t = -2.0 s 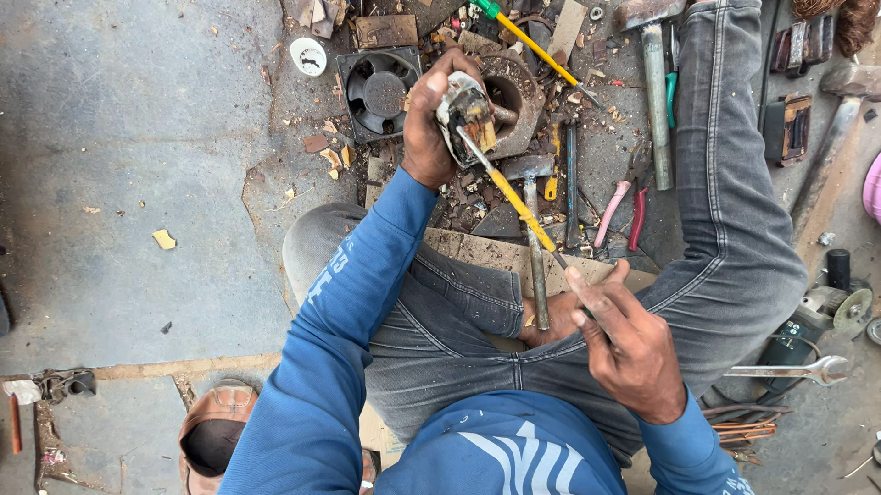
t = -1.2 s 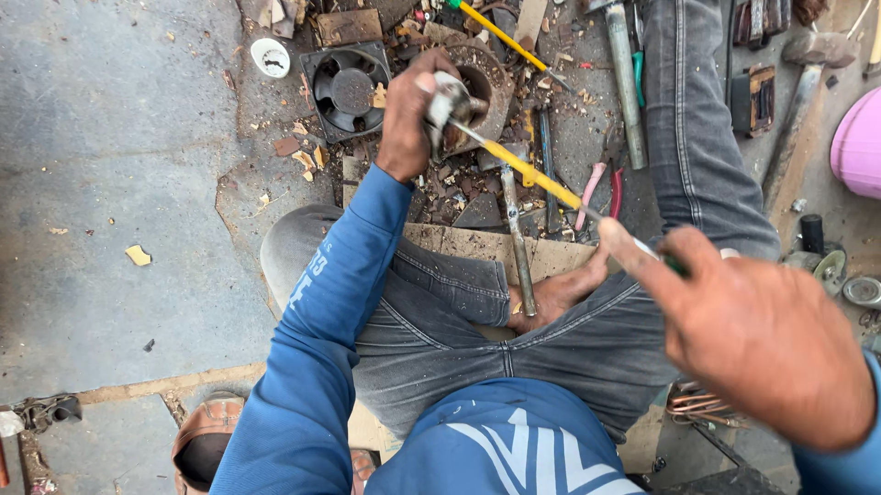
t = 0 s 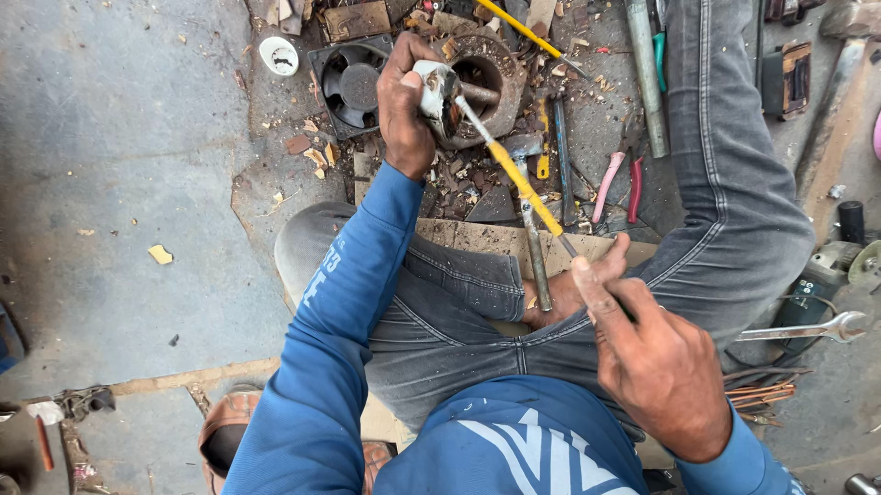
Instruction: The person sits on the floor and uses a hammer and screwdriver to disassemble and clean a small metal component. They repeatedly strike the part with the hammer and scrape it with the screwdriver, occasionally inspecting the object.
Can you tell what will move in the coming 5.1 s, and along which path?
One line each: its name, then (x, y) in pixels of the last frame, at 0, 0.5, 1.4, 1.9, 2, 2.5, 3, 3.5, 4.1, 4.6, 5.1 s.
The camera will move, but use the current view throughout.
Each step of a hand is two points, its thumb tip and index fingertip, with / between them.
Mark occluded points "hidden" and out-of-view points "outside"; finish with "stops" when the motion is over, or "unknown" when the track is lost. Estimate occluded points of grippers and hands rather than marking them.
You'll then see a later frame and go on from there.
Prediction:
small white-cased transformer component with copper winding: (439, 96) (429, 96) (427, 107) (423, 108) (424, 105) (420, 99) (418, 101) (438, 109) (461, 124) (409, 102) (406, 100)
long screwdriver with yellow-sleeved shaft and dark green handle: (548, 220) (506, 218) (540, 175) (507, 218) (507, 219) (496, 212) (493, 212) (538, 217) (509, 212) (520, 212) (483, 220)
left hand: (404, 80)/(438, 71) (389, 82)/(421, 71) (355, 72)/(415, 73) (362, 71)/(422, 73) (362, 76)/(420, 71) (382, 74)/(413, 70) (388, 81)/(419, 76) (412, 90)/(437, 84) (439, 99)/(447, 104) (383, 80)/(406, 73) (361, 66)/(395, 66)
right hand: (607, 327)/(576, 264) (545, 318)/(535, 262) (548, 273)/(555, 215) (538, 311)/(536, 257) (536, 311)/(535, 258) (526, 317)/(522, 261) (524, 320)/(520, 263) (595, 313)/(573, 251) (543, 263)/(539, 219) (525, 292)/(530, 232) (510, 315)/(508, 255)

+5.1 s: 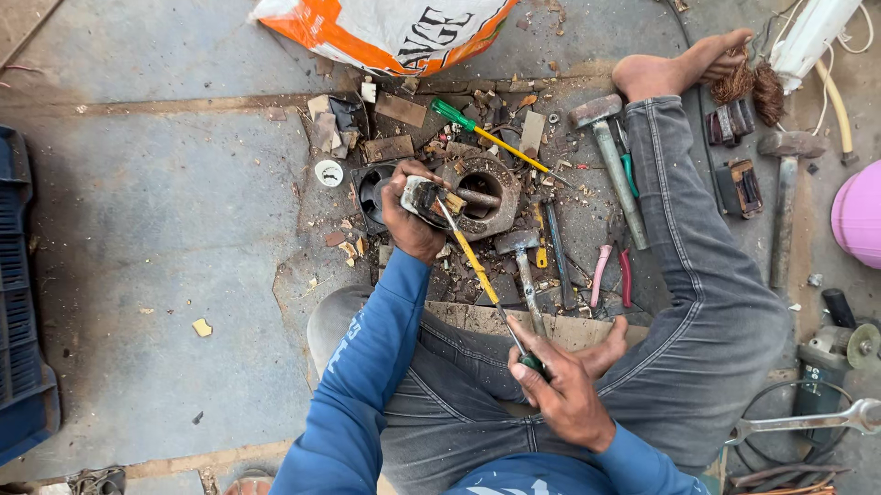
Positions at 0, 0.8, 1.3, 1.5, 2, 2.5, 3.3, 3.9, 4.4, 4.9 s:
small white-cased transformer component with copper winding: (428, 201) (433, 195) (424, 203) (420, 207) (432, 205) (449, 190) (449, 200) (446, 204) (448, 206) (449, 199)
long screwdriver with yellow-sleeved shaft and dark green handle: (489, 289) (517, 298) (517, 302) (516, 308) (532, 310) (542, 298) (525, 305) stops
left hand: (397, 178)/(421, 178) (394, 178)/(433, 168) (385, 176)/(430, 180) (386, 173)/(426, 185) (403, 166)/(441, 186) (423, 173)/(454, 171) (421, 176)/(472, 159) (418, 202)/(464, 166) (420, 202)/(470, 165) (423, 175)/(473, 166)
right hand: (515, 369)/(511, 318) (539, 371)/(537, 324) (552, 376)/(544, 336) (549, 380)/(538, 338) (568, 376)/(557, 336) (565, 361)/(561, 322) (552, 373)/(547, 334) (553, 376)/(549, 335) (555, 375)/(550, 337) (549, 372)/(545, 332)

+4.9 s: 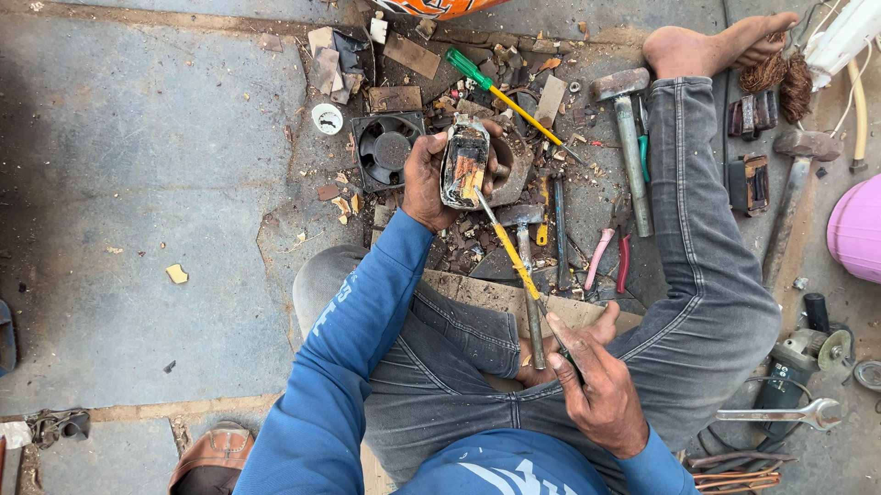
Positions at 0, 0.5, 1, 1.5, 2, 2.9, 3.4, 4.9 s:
small white-cased transformer component with copper winding: (465, 164) (468, 163) (467, 157) (474, 165) (462, 151) (488, 152) (496, 147) (490, 175)
long screwdriver with yellow-sleeved shaft and dark green handle: (531, 289) (531, 284) (527, 291) (535, 294) (527, 294) (559, 275) (563, 283) (578, 286)
left hand: (440, 133)/(495, 129) (441, 133)/(491, 130) (438, 131)/(483, 130) (455, 133)/(489, 127) (425, 128)/(463, 121) (464, 125)/(495, 111) (445, 120)/(522, 143) (464, 153)/(512, 173)
right hand: (550, 358)/(551, 317) (550, 356)/(550, 314) (551, 363)/(550, 324) (564, 365)/(558, 324) (545, 362)/(541, 318) (571, 346)/(575, 305) (583, 356)/(582, 312) (642, 358)/(607, 302)

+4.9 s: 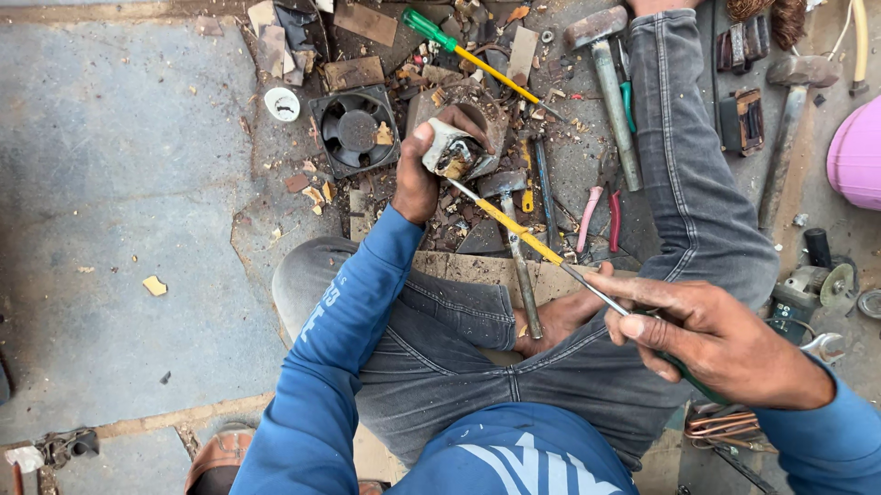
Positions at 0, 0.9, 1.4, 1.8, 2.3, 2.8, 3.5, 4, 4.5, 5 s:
small white-cased transformer component with copper winding: (453, 150) (435, 136) (392, 126) (404, 126) (405, 131) (406, 138) (421, 149) (408, 133) (462, 208) (467, 218)
long screwdriver with yellow-sleeved shaft and dark green handle: (556, 260) (525, 234) (422, 249) (429, 196) (468, 214) (426, 225) (495, 241) (525, 217) (583, 169) (632, 207)
left hand: (419, 129)/(477, 144) (404, 112)/(442, 117) (339, 107)/(379, 95) (351, 112)/(380, 99) (356, 102)/(382, 108) (361, 109)/(383, 111) (390, 114)/(414, 121) (360, 110)/(392, 114) (324, 92)/(336, 97) (461, 201)/(420, 186)
right hand: (627, 330)/(588, 274) (578, 337)/(554, 289) (486, 340)/(479, 295) (501, 314)/(490, 265) (525, 331)/(510, 284) (528, 340)/(512, 291) (586, 323)/(556, 278) (508, 335)/(497, 289) (543, 262)/(545, 221) (578, 244)/(588, 207)

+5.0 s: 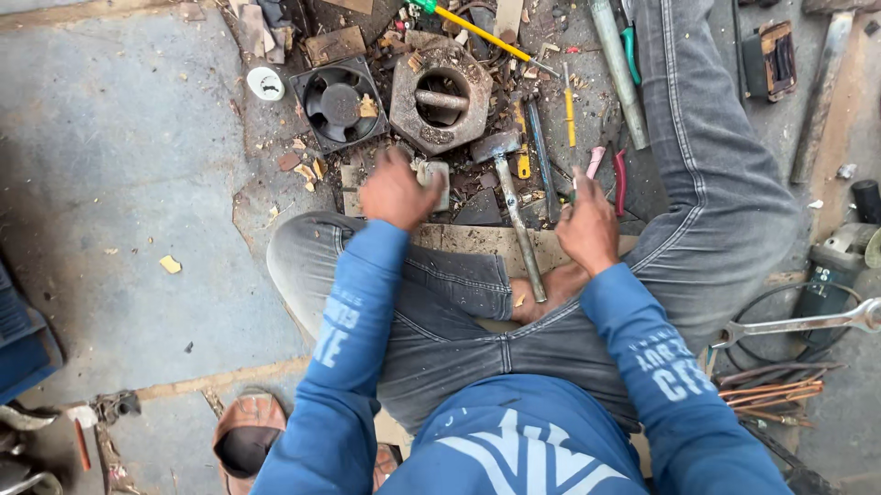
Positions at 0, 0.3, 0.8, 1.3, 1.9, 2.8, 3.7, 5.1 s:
small white-cased transformer component with copper winding: (432, 184) (444, 190) (545, 242) (563, 240) (527, 143) (505, 131) (486, 137) (496, 136)
long screwdriver with yellow-sleeved shaft and dark green handle: (574, 158) (583, 168) (520, 140) stops
left hand: (440, 169)/(398, 156) (461, 200)/(414, 170) (513, 244)/(520, 208) (527, 239)/(539, 199) (370, 92)/(376, 84) (371, 87)/(380, 79) (369, 83)/(367, 72) (372, 90)/(383, 84)
right hand: (568, 208)/(578, 168) (558, 216)/(574, 174) (555, 216)/(511, 201) (573, 216)/(524, 218) (518, 168)/(541, 126) (492, 163)/(510, 153) (484, 151)/(484, 150) (500, 131)/(486, 152)

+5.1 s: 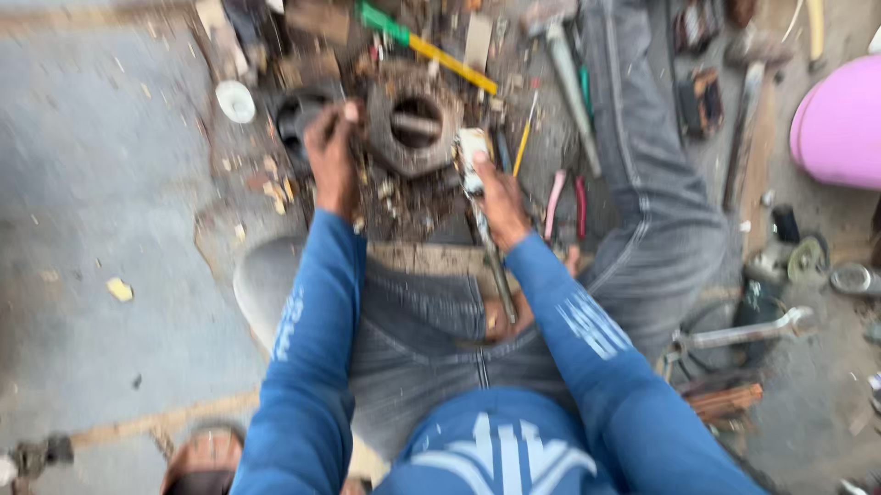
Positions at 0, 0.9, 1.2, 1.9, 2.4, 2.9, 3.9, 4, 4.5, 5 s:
small white-cased transformer component with copper winding: (475, 158) (466, 162) (497, 140) (495, 132) (449, 168) (481, 155) (467, 153) (472, 145) (481, 141) (501, 135)
right hand: (475, 154)/(461, 174) (467, 163)/(461, 177) (497, 163)/(472, 163) (505, 165)/(503, 152) (457, 161)/(445, 169) (459, 166)/(498, 139) (471, 173)/(486, 139) (479, 167)/(495, 126) (495, 168)/(509, 108) (501, 163)/(523, 122)

